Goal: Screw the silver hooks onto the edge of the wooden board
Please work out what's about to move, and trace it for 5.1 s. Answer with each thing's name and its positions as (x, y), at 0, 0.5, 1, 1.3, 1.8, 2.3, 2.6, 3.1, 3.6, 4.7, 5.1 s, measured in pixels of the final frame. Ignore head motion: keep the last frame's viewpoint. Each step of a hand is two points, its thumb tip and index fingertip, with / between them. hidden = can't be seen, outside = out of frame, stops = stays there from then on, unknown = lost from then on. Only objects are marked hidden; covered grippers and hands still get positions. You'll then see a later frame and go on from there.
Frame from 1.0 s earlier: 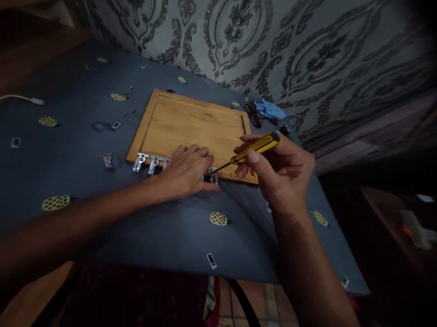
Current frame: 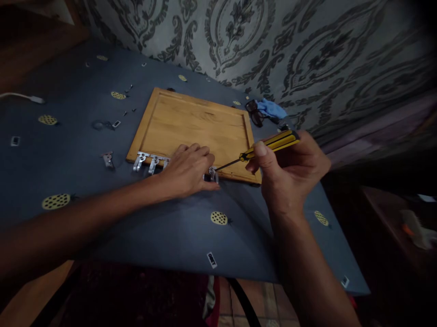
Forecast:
yellow and black screwdriver: (259, 151) (253, 151) (253, 154) (251, 152) (251, 154) (254, 154) (252, 151) (254, 153) (253, 153) (248, 152) (248, 153)
right hand: (252, 139)/(261, 155) (236, 147)/(255, 154) (236, 152)/(250, 156) (239, 151)/(242, 146) (227, 156)/(248, 154) (228, 149)/(243, 156) (230, 154)/(239, 149) (233, 148)/(249, 156) (228, 150)/(246, 158) (226, 153)/(240, 152) (223, 155)/(245, 157)

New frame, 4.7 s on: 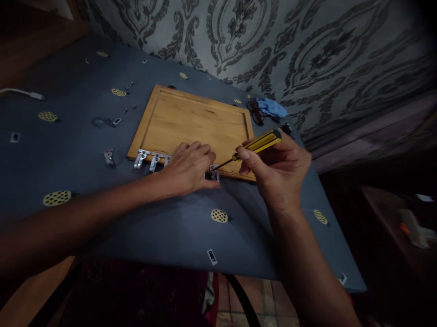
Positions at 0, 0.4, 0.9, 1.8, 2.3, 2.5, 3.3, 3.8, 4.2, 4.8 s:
yellow and black screwdriver: (249, 150) (249, 151) (264, 149) (249, 151) (250, 151) (256, 148) (257, 147) (258, 145) (251, 148) (263, 144)
right hand: (227, 151)/(241, 150) (224, 153)/(245, 155) (245, 141)/(260, 153) (226, 153)/(242, 155) (234, 150)/(239, 151) (247, 140)/(249, 145) (244, 142)/(248, 148) (244, 141)/(247, 146) (235, 146)/(243, 146) (251, 140)/(251, 142)

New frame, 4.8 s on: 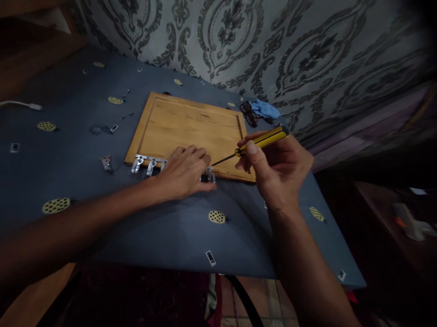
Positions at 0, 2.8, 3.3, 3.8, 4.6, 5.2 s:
yellow and black screwdriver: (252, 146) (239, 150) (238, 150) (237, 150) (237, 150) (249, 140)
right hand: (240, 142)/(242, 145) (226, 147)/(236, 152) (226, 150)/(230, 148) (223, 150)/(227, 147) (227, 148)/(233, 154) (242, 138)/(240, 141)

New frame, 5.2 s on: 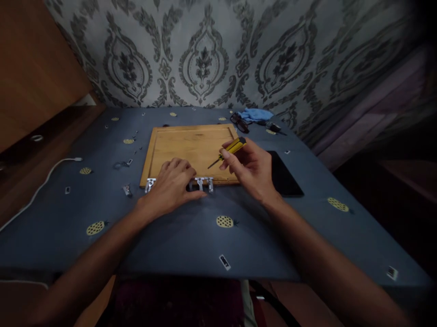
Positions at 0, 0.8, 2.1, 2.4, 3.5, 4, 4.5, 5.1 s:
yellow and black screwdriver: (229, 152) (195, 156) (200, 158) stops
silver hook: (119, 165) (119, 165) (112, 194) (143, 247) (224, 259) (226, 195) (225, 181) (224, 179)
left hand: (204, 194)/(193, 180) (119, 151)/(125, 151) (115, 191)/(114, 196) (152, 240)/(143, 239) (232, 272)/(219, 243) (204, 184)/(203, 175) (217, 195)/(213, 177) (219, 195)/(216, 180)
right hand: (219, 152)/(223, 153) (194, 155)/(193, 154) (120, 227)/(122, 208) (141, 272)/(143, 282) (227, 286)/(225, 296) (224, 204)/(223, 215) (224, 187)/(224, 197) (224, 185)/(224, 195)

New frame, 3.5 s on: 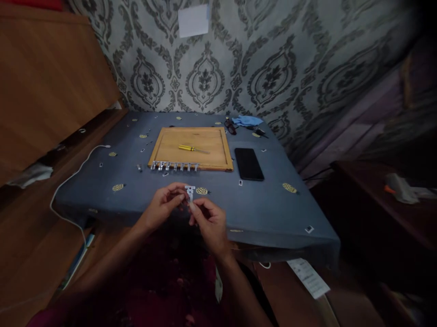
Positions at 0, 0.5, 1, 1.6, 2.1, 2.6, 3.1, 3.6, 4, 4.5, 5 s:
silver hook: (190, 193) (203, 169) (206, 163) stops
left hand: (191, 195)/(191, 190) (190, 162)/(191, 157) (202, 174)/(201, 162) (204, 174)/(203, 164) stops
right hand: (188, 202)/(188, 211) (199, 172)/(201, 182) (204, 166)/(205, 174) (204, 164)/(205, 172) (203, 164)/(205, 173) (203, 164)/(205, 173) (202, 164)/(205, 173) (204, 166)/(205, 174) stops

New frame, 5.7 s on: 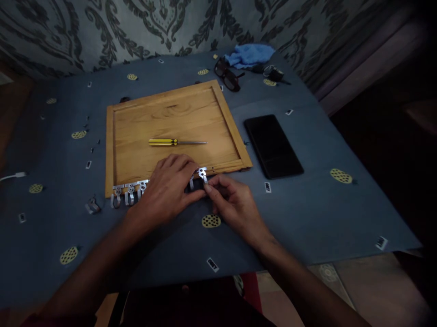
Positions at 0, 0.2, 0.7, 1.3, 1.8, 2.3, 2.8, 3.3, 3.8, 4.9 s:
silver hook: (93, 205) (93, 205) (93, 205) (93, 205) (92, 205) (92, 208) (114, 221) (174, 222) (176, 224) (176, 230)
left hand: (205, 187)/(200, 173) (205, 186)/(200, 173) (202, 186)/(199, 174) (173, 189)/(169, 177) (85, 202)/(96, 196) (94, 214)/(97, 204) (114, 227)/(117, 217) (176, 239)/(185, 225) (177, 230)/(182, 237) (198, 190)/(188, 173)
right hand: (203, 185)/(207, 194) (202, 186)/(206, 194) (199, 185)/(206, 195) (200, 185)/(207, 193) (194, 189)/(207, 193) (196, 188)/(206, 194) (208, 186)/(215, 192) (207, 189)/(213, 196) (205, 186)/(212, 193) (206, 183)/(208, 190)

